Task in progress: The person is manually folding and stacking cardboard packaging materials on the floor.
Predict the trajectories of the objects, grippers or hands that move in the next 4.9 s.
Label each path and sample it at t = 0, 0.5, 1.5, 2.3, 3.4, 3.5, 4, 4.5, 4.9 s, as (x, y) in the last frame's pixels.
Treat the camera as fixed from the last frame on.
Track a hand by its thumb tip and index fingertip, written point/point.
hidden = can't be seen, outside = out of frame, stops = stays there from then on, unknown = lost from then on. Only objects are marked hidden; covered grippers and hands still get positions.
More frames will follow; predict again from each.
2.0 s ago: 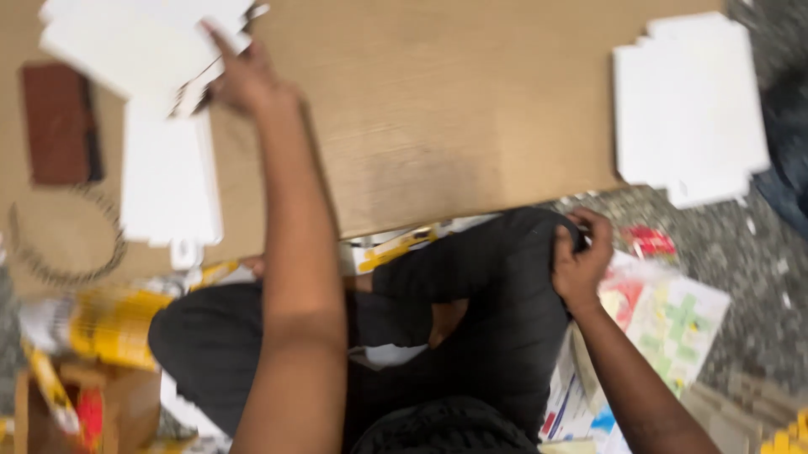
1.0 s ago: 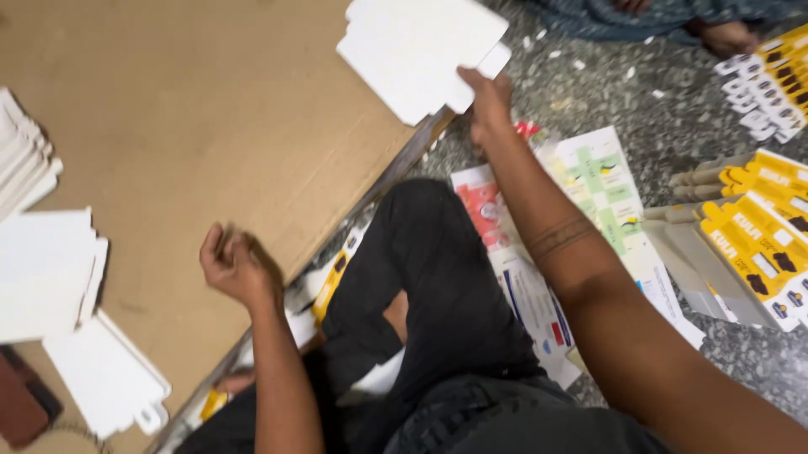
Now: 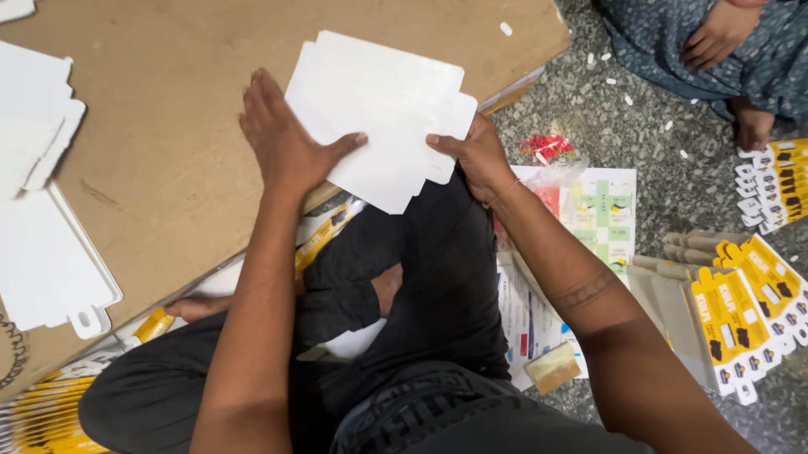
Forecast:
stack of white carton blanks: (379, 117) (363, 112) (352, 133) (272, 306) (241, 335) (250, 321) (235, 361) (241, 342) (231, 349)
left hand: (365, 140)/(259, 73) (368, 140)/(261, 80) (372, 145)/(266, 85) (237, 300)/(238, 273) (232, 352)/(226, 320) (237, 349)/(213, 316) (240, 371)/(211, 317) (260, 363)/(234, 314) (258, 367)/(236, 317)
right hand: (430, 141)/(432, 117) (464, 85)/(476, 87) (432, 148)/(433, 116) (375, 259)/(376, 227) (352, 281)/(351, 242) (352, 271)/(360, 236) (351, 288)/(355, 244) (347, 269)/(374, 224) (344, 274)/(376, 223)

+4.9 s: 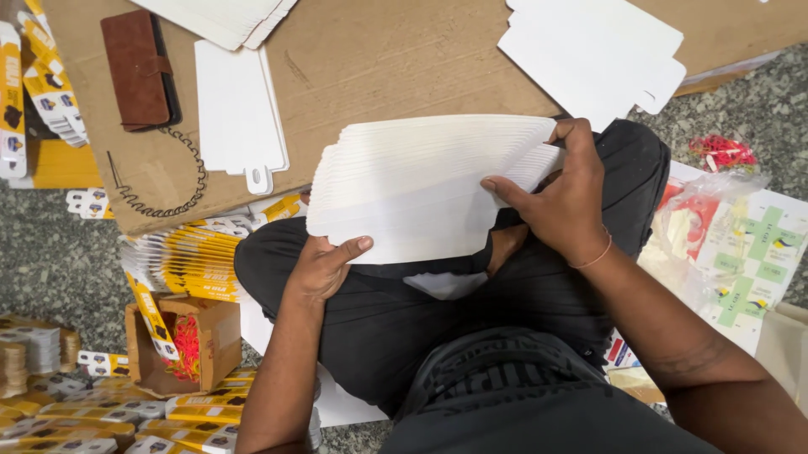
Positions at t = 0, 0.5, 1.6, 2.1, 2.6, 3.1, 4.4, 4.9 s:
stack of white carton blanks: (425, 188) (415, 190) (493, 76) outside stops
stack of white carton blanks: (592, 53) (592, 53) (592, 53) (592, 53) (592, 53) (547, 19) (538, 42) (408, 152)
left hand: (370, 244)/(359, 196) (364, 236)/(356, 198) (392, 202)/(395, 169) (371, 205)/(375, 193) (389, 209)/(392, 193) (406, 215)/(409, 198) (387, 193)/(391, 179) (393, 177)/(399, 170)
right hand: (487, 183)/(545, 139) (482, 191)/(545, 135) (586, 98)/(607, 68) unknown

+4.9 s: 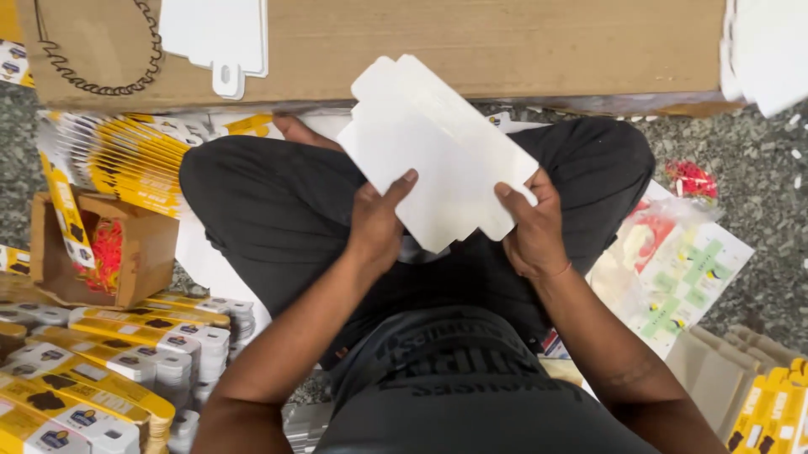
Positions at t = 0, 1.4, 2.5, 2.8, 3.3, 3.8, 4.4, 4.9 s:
stack of white carton blanks: (437, 151) (435, 148) outside outside outside (568, 14) (574, 30) (574, 30)
bunch of yellow and white folded cartons: hidden hidden hidden hidden hidden hidden (497, 116) (443, 130)
left hand: (410, 173)/(413, 167) (406, 185)/(406, 160) (459, 202)/(466, 190) (454, 194)/(462, 178) (380, 146)/(441, 134) (414, 151)/(425, 150) (418, 129)/(425, 126) (441, 129)/(439, 146)
right hand: (498, 185)/(505, 168) (480, 188)/(499, 165) (569, 39)/outside (555, 98)/(633, 73) (453, 208)/(436, 167) (567, 34)/outside (483, 183)/(497, 140) (447, 172)/(482, 127)

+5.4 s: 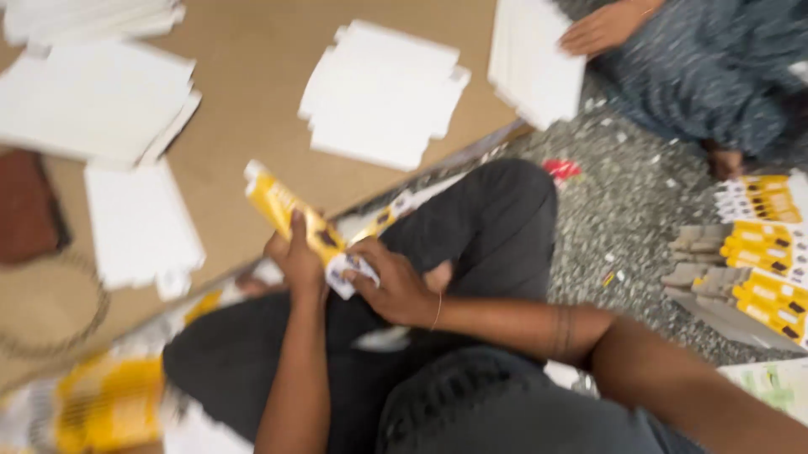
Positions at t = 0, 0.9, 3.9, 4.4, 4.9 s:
bunch of yellow and white folded cartons: (307, 228) (329, 222) (341, 325) (352, 325) (354, 321)
right hand: (346, 277)/(353, 240) (374, 223)/(362, 212) (346, 341)/(345, 341) (357, 335)/(350, 340) (364, 337)/(356, 340)

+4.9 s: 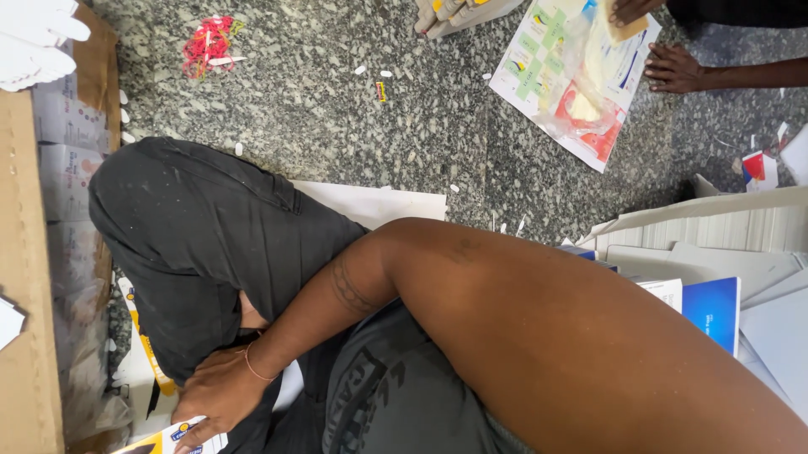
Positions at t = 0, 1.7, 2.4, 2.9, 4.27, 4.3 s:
bunch of yellow and white folded cartons: (164, 441) hidden outside outside outside outside

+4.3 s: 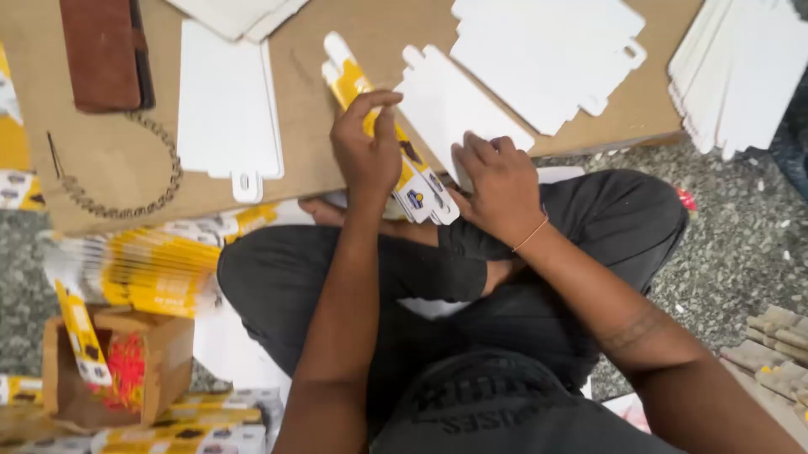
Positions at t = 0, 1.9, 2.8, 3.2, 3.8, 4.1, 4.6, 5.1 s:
stack of white carton blanks: (547, 53) (547, 53) (547, 53) (505, 58) (502, 66) stops
bunch of yellow and white folded cartons: (389, 132) (403, 156) (362, 154) (385, 143) (374, 153) (370, 161) (379, 158) (388, 150)
left hand: (385, 109)/(392, 100) (383, 118)/(369, 83) (347, 117)/(352, 97) (388, 139)/(357, 90) (379, 127)/(381, 123) (366, 122)/(367, 111) (370, 117)/(332, 67) (377, 118)/(386, 120)

